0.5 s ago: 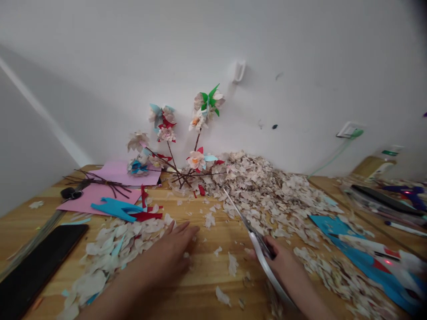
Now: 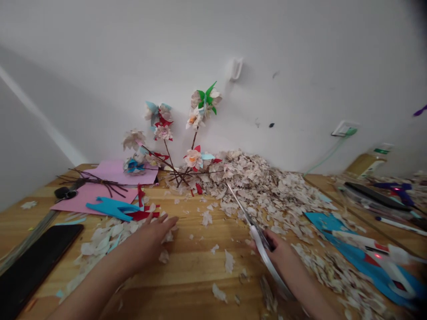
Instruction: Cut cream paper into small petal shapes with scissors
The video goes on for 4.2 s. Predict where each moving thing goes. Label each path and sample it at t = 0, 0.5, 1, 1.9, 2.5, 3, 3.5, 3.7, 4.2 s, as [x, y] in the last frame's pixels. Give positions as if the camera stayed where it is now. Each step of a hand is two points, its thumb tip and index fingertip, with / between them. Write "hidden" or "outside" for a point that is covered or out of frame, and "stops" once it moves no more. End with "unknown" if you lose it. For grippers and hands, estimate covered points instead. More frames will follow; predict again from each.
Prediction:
scissors with white-grey handles: [254, 228] [270, 215] [271, 213] [268, 220] [265, 217] [244, 232] [256, 237] [249, 238] [254, 236]
cream paper scrap: hidden hidden hidden hidden hidden [233, 258] [245, 276] [244, 275] [224, 250]
left hand: [161, 244]/[178, 219] outside/[258, 287] [245, 256]/[253, 237] [208, 250]/[218, 241] [196, 232]/[202, 219] [224, 251]/[211, 240] [238, 265]/[232, 264] [245, 278]/[235, 262] [228, 250]/[224, 247]
right hand: [250, 241]/[257, 245] [265, 223]/[268, 228] [266, 221]/[264, 222] [265, 228]/[264, 228] [262, 229]/[261, 229] [234, 263]/[240, 251] [240, 265]/[246, 250] [236, 267]/[242, 249] [233, 268]/[242, 251]

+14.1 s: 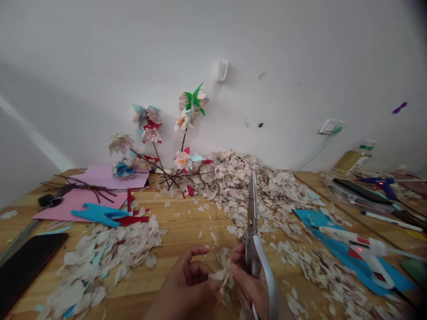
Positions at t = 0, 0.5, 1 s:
scissors with white-grey handles: [254, 236] [250, 230] [246, 242]
cream paper scrap: [222, 276] [210, 270] [217, 269]
left hand: [218, 282]/[206, 253] [210, 274]/[201, 245] [212, 272]/[207, 252]
right hand: [231, 263]/[237, 249] [232, 257]/[237, 246] [223, 275]/[232, 257]

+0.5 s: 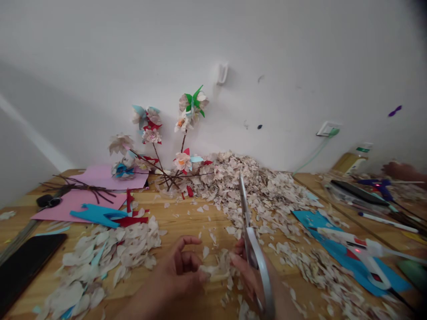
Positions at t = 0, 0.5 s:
scissors with white-grey handles: [250, 231] [245, 243]
left hand: [209, 274]/[200, 245] [211, 272]/[207, 252]
right hand: [231, 258]/[236, 247] [222, 275]/[231, 257]

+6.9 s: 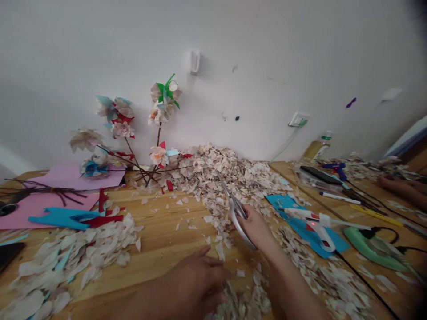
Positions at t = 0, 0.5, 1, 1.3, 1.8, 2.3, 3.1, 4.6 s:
scissors with white-grey handles: [234, 208] [232, 205] [225, 207] [214, 210] [201, 222] [206, 221] [198, 226] [198, 224]
cream paper scrap: hidden hidden hidden [201, 239] [189, 249] [187, 251] [183, 268] [182, 256]
left hand: [221, 297]/[236, 298] [214, 269]/[224, 242] [202, 250]/[215, 222] [192, 243]/[198, 223] [179, 248]/[176, 232] [175, 240]/[175, 235] [182, 261]/[183, 235] [184, 257]/[180, 231]
right hand: [231, 213]/[233, 215] [233, 215]/[233, 214] [224, 220]/[225, 216] [212, 228]/[215, 223] [194, 250]/[201, 239] [197, 250]/[203, 236] [184, 262]/[191, 247] [184, 260]/[198, 242]

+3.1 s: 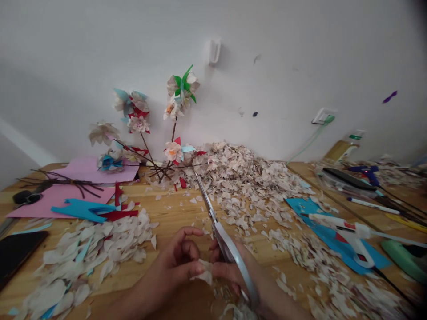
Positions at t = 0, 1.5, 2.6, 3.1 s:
cream paper scrap: [204, 272] [201, 258] stops
left hand: [203, 265]/[202, 236] [204, 260]/[197, 230] [205, 255]/[195, 233] [203, 254]/[193, 233]
right hand: [205, 266]/[209, 249] [205, 264]/[217, 244] [212, 257]/[217, 247] [213, 259]/[216, 249]

